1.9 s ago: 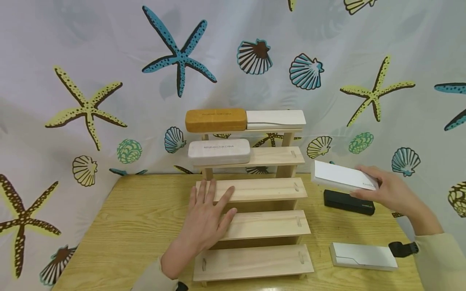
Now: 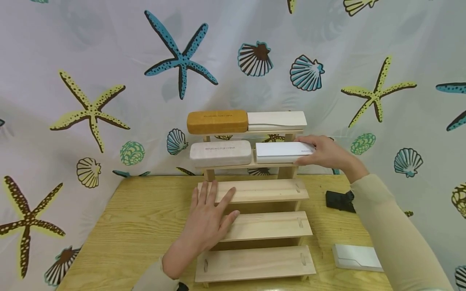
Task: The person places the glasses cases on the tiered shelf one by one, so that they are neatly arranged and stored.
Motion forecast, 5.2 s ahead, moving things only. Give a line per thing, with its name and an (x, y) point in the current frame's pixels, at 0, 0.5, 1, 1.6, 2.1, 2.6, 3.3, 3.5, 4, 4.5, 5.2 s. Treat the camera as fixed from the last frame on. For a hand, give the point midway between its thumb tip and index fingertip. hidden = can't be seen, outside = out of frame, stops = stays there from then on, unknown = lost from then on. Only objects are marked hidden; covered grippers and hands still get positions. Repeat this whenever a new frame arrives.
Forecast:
white glasses case with angled flap: (365, 258) (365, 258) (365, 258) (365, 258) (365, 258) (365, 258) (365, 258) (365, 258) (365, 257) (366, 253) (352, 222)
right hand: (275, 151) (273, 152) (272, 152) (271, 151) (285, 150) (320, 178) (342, 225) (344, 233) (343, 244) (345, 241) (332, 215)

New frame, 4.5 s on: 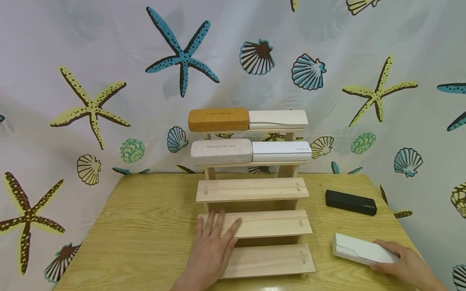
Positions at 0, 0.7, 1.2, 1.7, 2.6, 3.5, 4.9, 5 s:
white glasses case with angled flap: (366, 252) (352, 221) (330, 205) (304, 195) (256, 190) (229, 188) stops
right hand: (345, 239) (332, 214) (316, 198) (292, 188) (249, 183) (226, 182) (232, 180) (236, 180)

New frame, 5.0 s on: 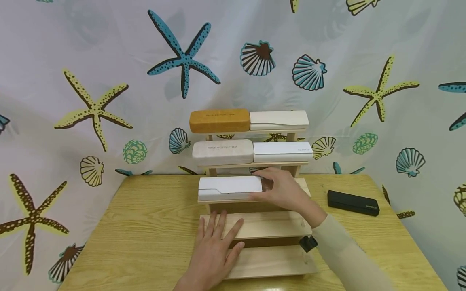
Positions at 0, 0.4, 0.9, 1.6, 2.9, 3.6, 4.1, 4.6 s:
right hand: (238, 180) (273, 178) (311, 184) (337, 193) (340, 198) (339, 202) (336, 205) (339, 197)

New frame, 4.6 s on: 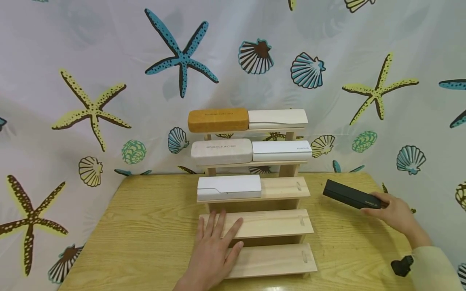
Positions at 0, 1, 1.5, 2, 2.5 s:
black glasses case: (352, 196) (333, 185) (305, 185) (295, 184) (291, 185)
right hand: (338, 196) (323, 182) (300, 180) (290, 179) (286, 180)

